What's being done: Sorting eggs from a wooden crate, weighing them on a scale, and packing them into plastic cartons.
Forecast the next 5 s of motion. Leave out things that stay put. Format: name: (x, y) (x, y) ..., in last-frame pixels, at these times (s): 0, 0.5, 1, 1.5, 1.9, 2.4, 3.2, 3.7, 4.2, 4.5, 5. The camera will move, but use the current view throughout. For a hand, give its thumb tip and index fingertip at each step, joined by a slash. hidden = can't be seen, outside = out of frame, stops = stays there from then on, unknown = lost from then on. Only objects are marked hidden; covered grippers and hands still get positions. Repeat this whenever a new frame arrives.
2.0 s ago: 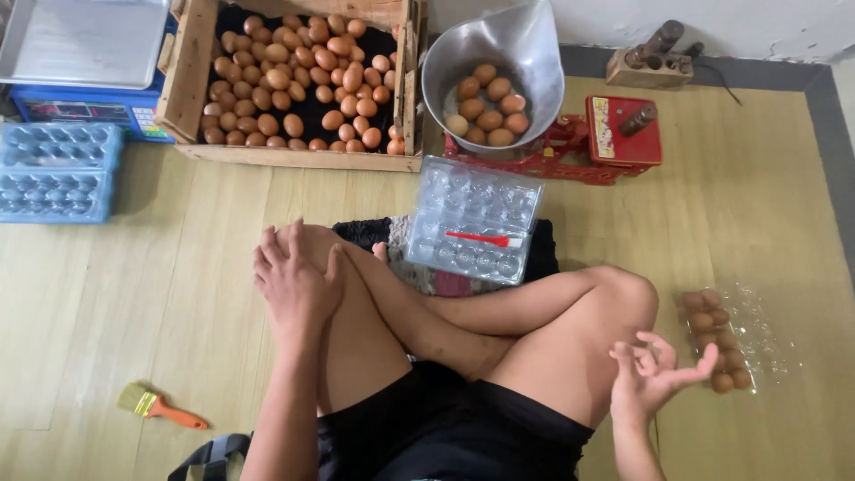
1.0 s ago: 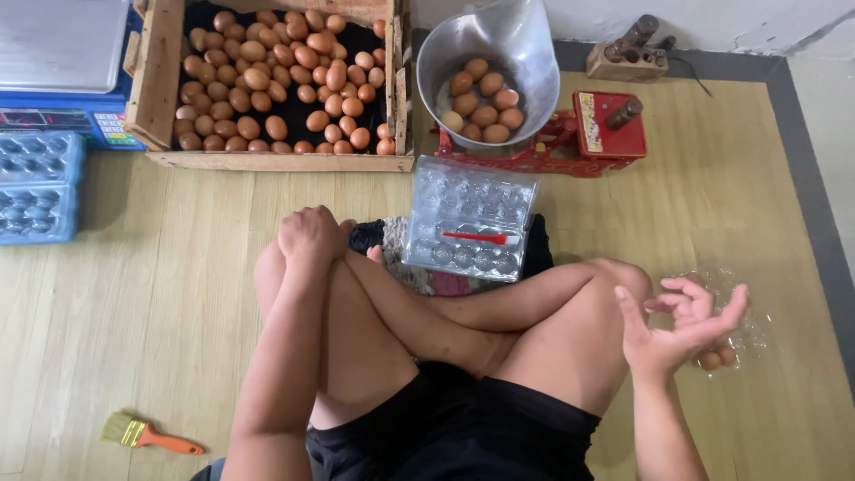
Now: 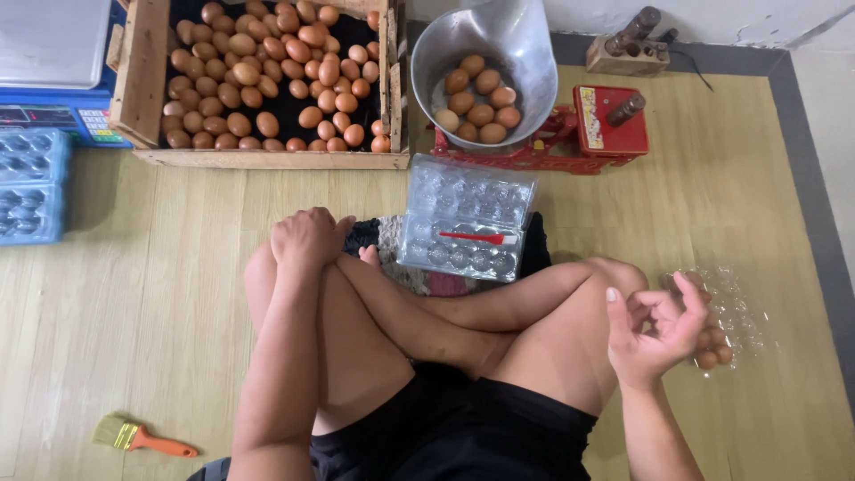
brown egg: (468, 132) (468, 132) (468, 132) (468, 132) (468, 132) (468, 132) (468, 132) (469, 133) (472, 133) (480, 119) (289, 68)
brown egg: (267, 124) (267, 124) (267, 124) (267, 124) (267, 124) (267, 124) (267, 124) (267, 124) (267, 124) (256, 113) (231, 89)
left hand: (351, 217)/(323, 231) (351, 217)/(329, 229) (353, 219)/(330, 230) (354, 217)/(331, 227) (354, 217)/(331, 224) (331, 140)/(326, 147) (330, 126)/(322, 130) (321, 133)/(321, 136) (299, 123)/(278, 108) (278, 119)/(264, 112) (222, 87)/(228, 73)
right hand: (615, 291)/(670, 279) (634, 295)/(661, 282) (625, 291)/(641, 282) (590, 287)/(593, 287) (585, 285)/(586, 285) (510, 115)/(503, 108) (467, 134)/(487, 136) (466, 132)/(470, 129) (470, 136)/(482, 129) (470, 125)/(478, 120) (275, 69)/(283, 73)

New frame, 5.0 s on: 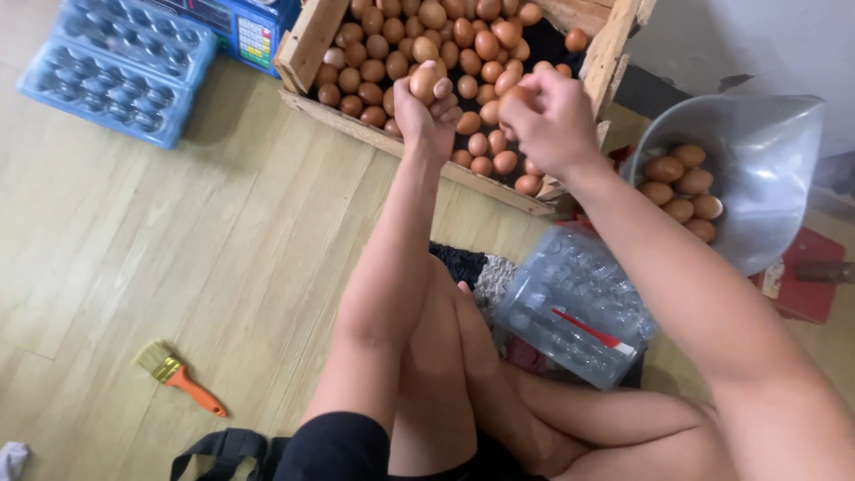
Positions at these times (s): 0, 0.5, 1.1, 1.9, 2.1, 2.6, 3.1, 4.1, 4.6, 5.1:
stack of clear plastic egg cartons: (581, 307) (581, 307) (581, 307) (581, 307) (581, 307) (581, 307) (581, 307) (583, 308) (549, 296) (576, 316)
brown egg: (425, 83) (422, 153) (749, 200) (693, 231) (682, 238) (658, 251) stops
left hand: (416, 76)/(431, 65) (403, 148)/(422, 139) (714, 238)/(749, 207) (681, 232)/(675, 215) (671, 243)/(674, 221) (573, 330)/(564, 320) (536, 396)/(532, 371) (513, 355)/(493, 315) (515, 298)/(492, 282) (532, 339)/(564, 284)
right hand: (509, 102)/(516, 112) (483, 62)/(494, 57) outside outside outside outside outside (668, 365)/(698, 353) (612, 353)/(612, 365) (625, 357)/(639, 350)

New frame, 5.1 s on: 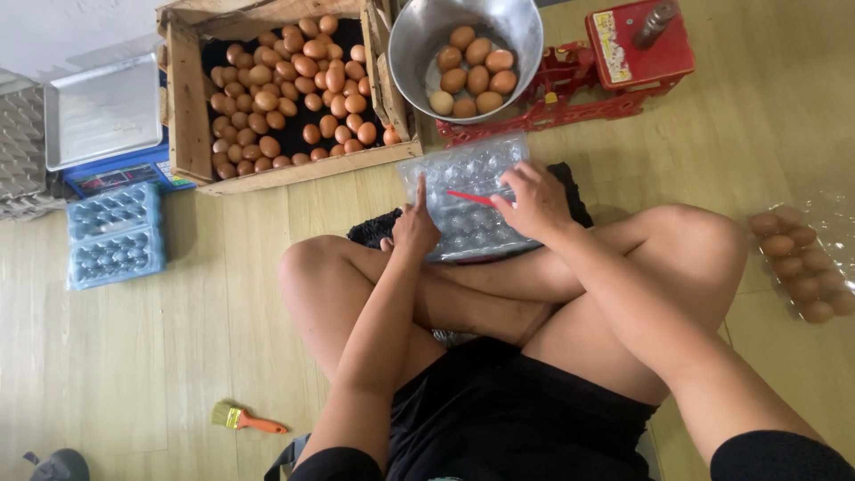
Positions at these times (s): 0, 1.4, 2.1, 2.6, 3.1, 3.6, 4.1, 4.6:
small red brush with white bristles: (477, 199) (476, 217) (479, 214) (497, 213) (537, 212) (502, 221) (500, 221) (494, 231)
brown egg: (449, 57) hidden (428, 25) (401, 34) (426, 235) (466, 230) stops
left hand: (427, 231)/(419, 176) (466, 46)/(442, 32) (436, 27)/(424, 17) (389, 31)/(392, 15) (413, 228)/(428, 226) (453, 221)/(475, 217) (449, 221)/(472, 221) (449, 222)/(468, 226)
right hand: (498, 198)/(505, 186) (502, 219)/(508, 222) (503, 223)/(503, 217) (517, 217)/(514, 225) (518, 196)/(494, 202) (504, 215)/(501, 206) (502, 207)/(501, 219) (491, 216)/(491, 230)

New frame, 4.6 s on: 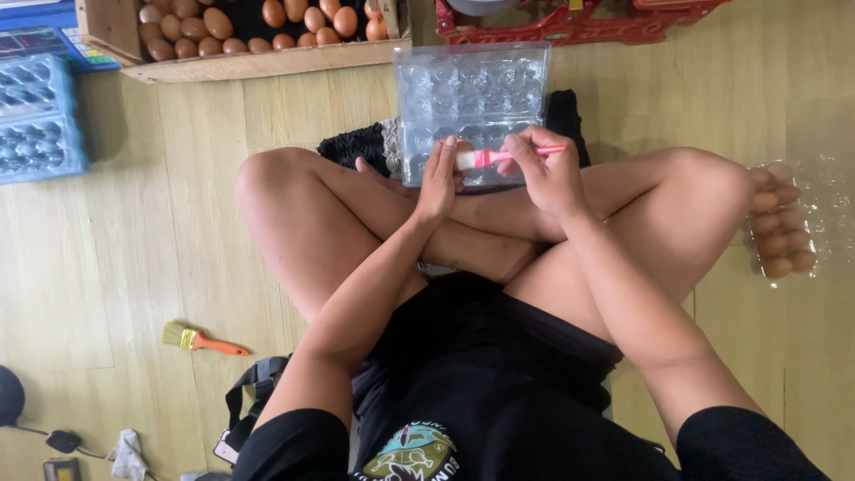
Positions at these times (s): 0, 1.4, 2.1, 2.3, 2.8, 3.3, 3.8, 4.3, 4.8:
small red brush with white bristles: (509, 155) (515, 147) (509, 148) (515, 144) (513, 145) (512, 141) (516, 138) (508, 145) (508, 151)
left hand: (448, 140)/(468, 148) (451, 142)/(468, 166) (449, 138)/(471, 164) (444, 137)/(468, 159) stops

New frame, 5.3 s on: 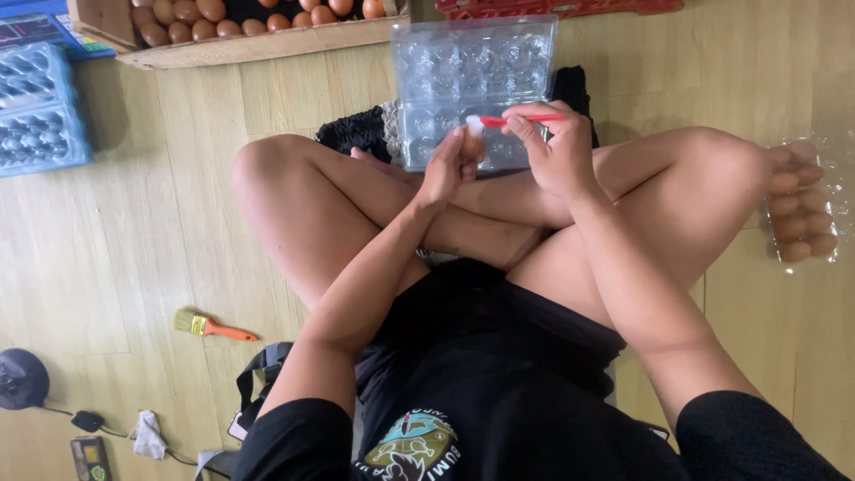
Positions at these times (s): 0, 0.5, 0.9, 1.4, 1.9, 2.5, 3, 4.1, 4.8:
small red brush with white bristles: (514, 120) (516, 125) (516, 128) (507, 145) (513, 134) (522, 129) (528, 125) (534, 119) (542, 113)
left hand: (456, 131)/(476, 127) (481, 139)/(479, 121) (496, 153)/(484, 136) (499, 166)/(481, 139) (495, 152)/(478, 124) (496, 155)/(483, 129) (494, 162)/(485, 138) (491, 150)/(477, 120) (476, 142)/(469, 114)
right hand: (507, 117)/(500, 113) (515, 115)/(506, 122) (515, 114)/(506, 132) (497, 136)/(500, 150) (512, 122)/(508, 135) (523, 118)/(515, 132) (530, 110)/(520, 123) (530, 108)/(521, 117) (545, 100)/(533, 106)

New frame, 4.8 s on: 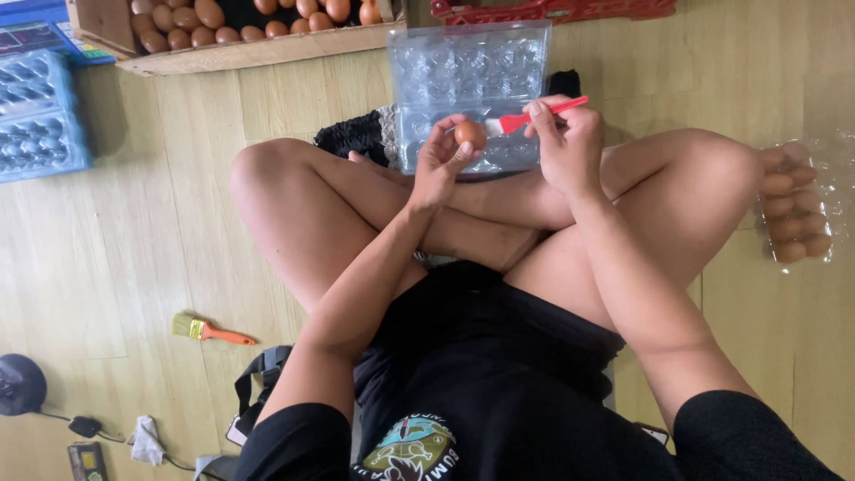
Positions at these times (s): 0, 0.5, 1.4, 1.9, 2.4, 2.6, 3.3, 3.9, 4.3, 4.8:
small red brush with white bristles: (534, 115) (530, 113) (516, 131) (513, 122) (517, 112) (518, 117) (521, 122) (516, 126) stops
left hand: (471, 144)/(464, 117) (472, 143)/(465, 123) (462, 139)/(460, 115) (465, 140)/(460, 117) (468, 140)/(468, 116) (461, 135)/(468, 115) (470, 143)/(471, 114) (454, 133)/(462, 124) (441, 123)/(466, 117) (451, 133)/(463, 116)
right hand: (537, 102)/(526, 108) (532, 99)/(521, 106) (514, 116)/(508, 126) (516, 110)/(505, 122) (521, 104)/(504, 108) (521, 106)/(506, 111) (523, 108)/(507, 120) (518, 109)/(502, 124) stops

